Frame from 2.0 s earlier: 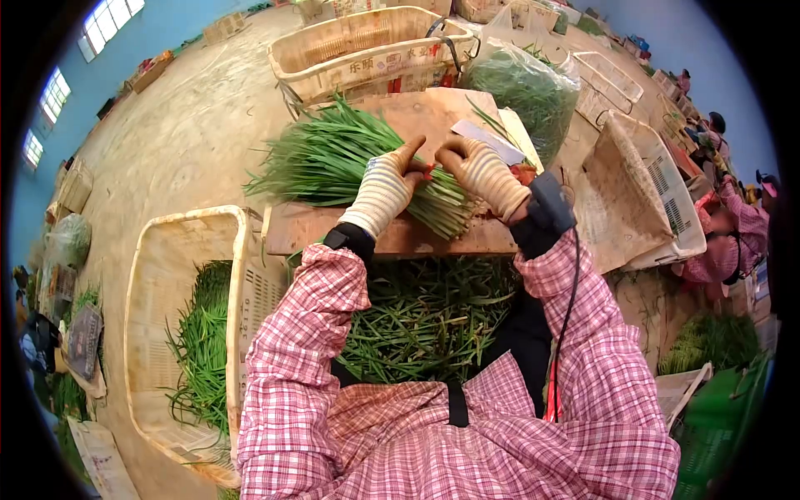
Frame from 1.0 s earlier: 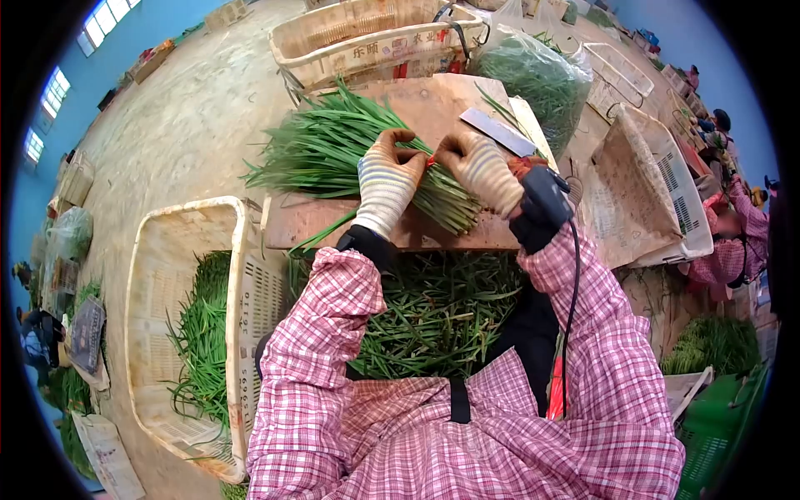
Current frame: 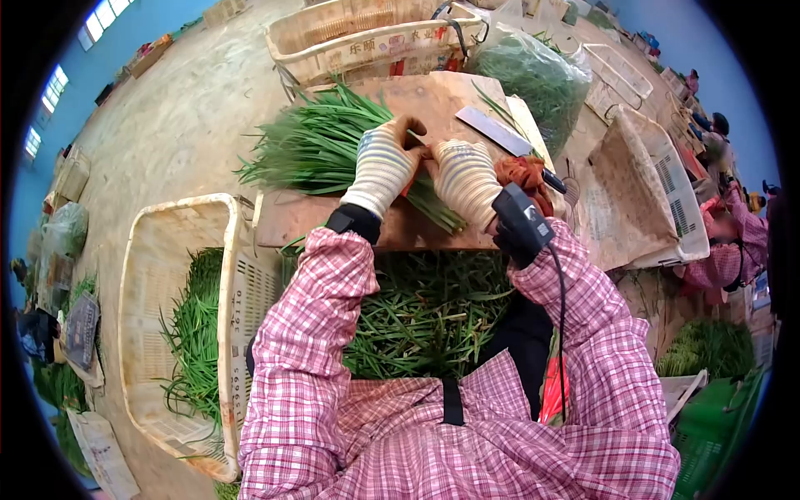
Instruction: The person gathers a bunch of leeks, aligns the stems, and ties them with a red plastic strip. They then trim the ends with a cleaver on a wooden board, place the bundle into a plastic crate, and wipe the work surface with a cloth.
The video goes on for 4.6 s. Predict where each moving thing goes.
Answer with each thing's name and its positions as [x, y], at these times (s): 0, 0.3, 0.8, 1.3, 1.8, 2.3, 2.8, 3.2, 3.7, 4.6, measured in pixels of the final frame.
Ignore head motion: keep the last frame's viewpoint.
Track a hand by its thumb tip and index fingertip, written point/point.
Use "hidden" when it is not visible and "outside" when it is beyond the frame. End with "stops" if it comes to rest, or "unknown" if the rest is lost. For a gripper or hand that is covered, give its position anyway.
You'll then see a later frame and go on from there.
bunch of green leeks: [344, 150] [352, 149] [373, 155] [337, 169] [330, 182] [331, 183] [332, 181] [332, 178] [356, 174] [368, 173]
red plastic strip: [414, 175] [435, 154] hidden hidden hidden hidden hidden hidden hidden [378, 175]
steel cleaver with black handle: [506, 139] [506, 139] [510, 139] [566, 122] [497, 180] [463, 172] [453, 157] [460, 158] [547, 182] [475, 151]
left hand: [422, 148]/[419, 133] [417, 163]/[439, 139] [424, 206]/[460, 151] [404, 202]/[409, 140] [422, 199]/[415, 164] [420, 198]/[415, 168] [420, 197]/[414, 170] [421, 199]/[412, 172] [425, 204]/[429, 136] [415, 178]/[413, 156]
right hand: [427, 164]/[435, 161] [451, 150]/[443, 142] [542, 183]/[542, 161] [569, 178]/[584, 146] [490, 231]/[500, 209] [464, 218]/[472, 215] [453, 224]/[452, 217] [453, 206]/[452, 197] [504, 214]/[506, 214] [445, 197]/[450, 198]

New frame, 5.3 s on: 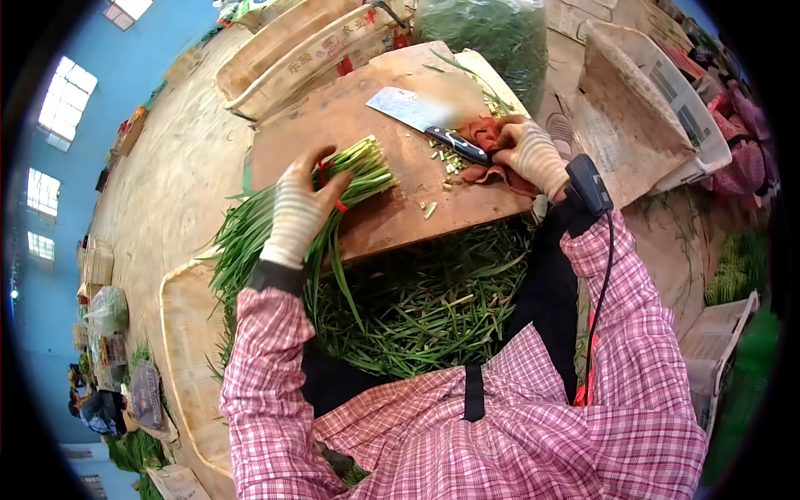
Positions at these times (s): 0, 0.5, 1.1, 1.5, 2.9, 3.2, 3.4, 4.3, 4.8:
bunch of green leeks: [281, 210] [271, 217] [261, 229] [262, 227] [266, 245] [270, 255] [271, 255] [262, 252] [262, 252]
reddish-brown cloth: [490, 150] [442, 141] [359, 183] [357, 176] [360, 127] [388, 123] [359, 138] [355, 143] [338, 158]
left hand: [346, 174]/[331, 150] [337, 158]/[338, 151] [329, 171]/[327, 157] [327, 175]/[328, 157] [348, 213]/[353, 187] [348, 213]/[352, 193] [345, 207]/[353, 196] [348, 211]/[351, 193] [347, 214]/[352, 191]
right hand: [497, 156]/[503, 144] [451, 77]/[448, 75] [369, 178]/[347, 162] [366, 172]/[347, 163] [356, 135]/[347, 121] [376, 137]/[375, 131] [356, 156]/[341, 136] [350, 160]/[344, 155] [328, 188]/[342, 166]

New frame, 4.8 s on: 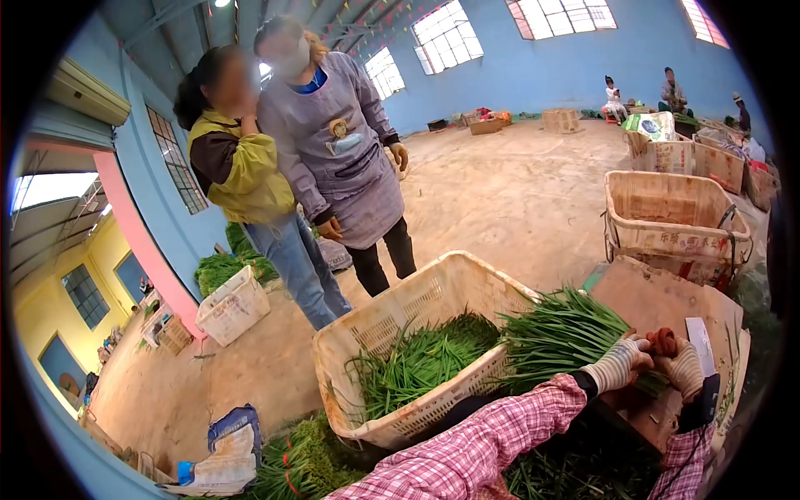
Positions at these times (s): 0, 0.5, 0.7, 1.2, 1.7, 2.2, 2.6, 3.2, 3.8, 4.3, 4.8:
bunch of green leeks: [575, 337] [579, 340] [581, 340] [585, 338] [611, 338] [638, 334] [609, 352] [594, 328] [592, 333] stops
red plastic strip: hidden hidden hidden hidden [644, 357] [646, 336] [624, 358] [624, 361] [624, 364] [626, 358] [625, 366]
reddish-brown cloth: [662, 343] [669, 345] [690, 337] [673, 346] [699, 344] [724, 355] [702, 378] [677, 341] [664, 362] [687, 373] [694, 380]
left hand: [632, 376]/[649, 367] [633, 376]/[649, 366] [635, 375]/[652, 366] [641, 370]/[649, 362] [643, 376]/[656, 342] [645, 359]/[672, 333] [623, 362]/[646, 343] [621, 382]/[647, 336] [620, 383]/[647, 337] [622, 380]/[648, 334] [618, 386]/[652, 336]
right hand: [649, 354]/[666, 351] [663, 362]/[668, 352] [683, 348]/[684, 344] [672, 341]/[669, 346] [695, 348]/[699, 333] [715, 344]/[726, 319] [702, 372]/[707, 355] [674, 347]/[677, 332] [669, 368]/[669, 352] [685, 386]/[683, 370] [667, 357]/[671, 353]

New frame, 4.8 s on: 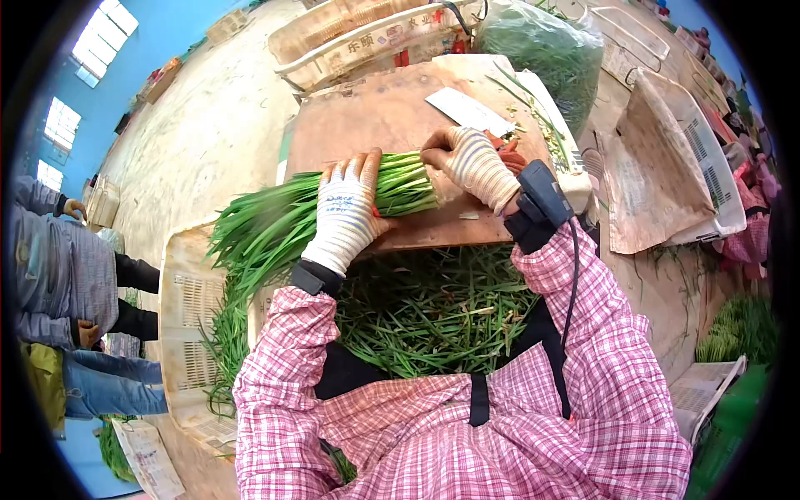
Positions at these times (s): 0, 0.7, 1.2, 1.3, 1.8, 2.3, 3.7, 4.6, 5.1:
bunch of green leeks: [310, 204] [305, 214] [301, 216] [299, 218] [298, 222] [301, 218] [296, 221] [299, 198] [372, 240]
red plastic strip: [375, 203] [371, 199] [368, 196] [362, 189] [365, 190] [365, 195] [369, 205] [358, 206] [410, 274]
left hand: [389, 225]/[379, 150] [392, 227]/[377, 172] [391, 230]/[379, 177] [390, 231]/[374, 179] [389, 230]/[377, 180] [391, 229]/[375, 185] [382, 231]/[362, 162] [317, 232]/[331, 238] [374, 290]/[422, 265]
right hand: [423, 155]/[427, 146] [407, 173]/[416, 166] [385, 179]/[392, 165] [386, 183]/[397, 174] [403, 159]/[406, 149] [579, 163]/[578, 157] [428, 210]/[418, 196] [394, 195]/[391, 182] [466, 296]/[428, 301]

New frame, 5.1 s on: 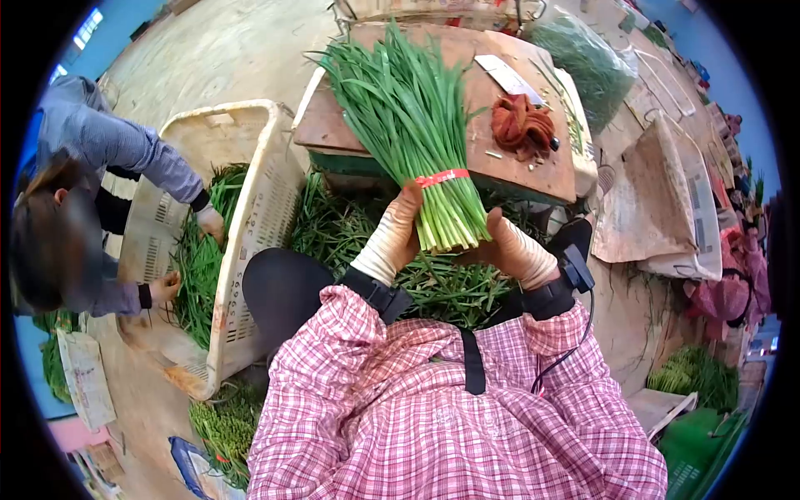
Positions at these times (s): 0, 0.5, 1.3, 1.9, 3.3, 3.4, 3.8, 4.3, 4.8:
bunch of green leeks: [415, 135] [450, 140] [463, 29] [440, 64] [449, 113] [445, 102] [447, 112] [444, 110] [452, 111]
red plastic strip: [441, 177] [463, 218] [448, 148] [437, 106] [455, 140] [440, 146] [451, 145] [468, 145] [469, 144]
reddish-brown cloth: [522, 126] [522, 126] [522, 126] [522, 126] [510, 201] [479, 166] [497, 163] [455, 176] [481, 232]
left hand: [406, 180]/[446, 181] [471, 230]/[447, 180] [433, 93]/[430, 74] [432, 70]/[439, 99] [435, 184]/[431, 166] [441, 183]/[440, 170] [443, 179]/[446, 179] [430, 171]/[444, 183] [452, 180]/[442, 174]
right hand: [499, 202]/[448, 212] [481, 192]/[470, 156] [467, 98]/[451, 72] [458, 80]/[447, 100] [508, 212]/[512, 173] [489, 192]/[490, 155] [493, 175]/[493, 143] [473, 202]/[466, 169] [503, 243]/[481, 219]

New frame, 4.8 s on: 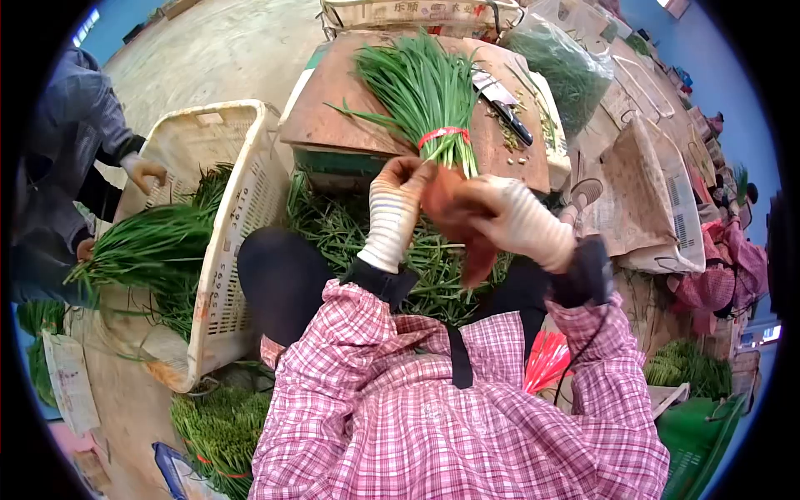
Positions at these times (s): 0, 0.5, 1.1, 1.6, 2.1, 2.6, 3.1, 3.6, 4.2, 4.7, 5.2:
bunch of green leeks: [428, 102] [430, 99] [426, 108] [437, 112] [447, 115] [451, 112] [460, 116] [462, 118] [441, 109] [444, 132] [429, 146]
red plastic strip: [444, 132] [443, 136] [442, 141] [448, 134] [450, 133] [456, 141] [458, 147] [463, 145] [463, 150] [482, 194] [462, 226]
reddish-brown cloth: [455, 210] [456, 159] [452, 181] [484, 251] [499, 253] [478, 199] [486, 238] [528, 187] [529, 145] stops
left hand: [427, 165]/[418, 161] [435, 164]/[432, 145] [428, 160]/[430, 152] [409, 144]/[423, 150] [394, 135]/[431, 156] [454, 182]/[446, 164] [444, 189]/[440, 155] [431, 162]/[441, 166] [446, 164]/[425, 161] [455, 179]/[473, 174] [448, 206]/[443, 188]
right hand: [476, 220]/[454, 195] [482, 171]/[472, 137] [462, 195]/[456, 189] [501, 243]/[474, 229] [508, 248]/[502, 233] [488, 217]/[488, 202] [507, 230]/[484, 221] [551, 187]/[534, 160] [474, 189]/[465, 168] [520, 242]/[489, 213] [455, 229]/[463, 194]

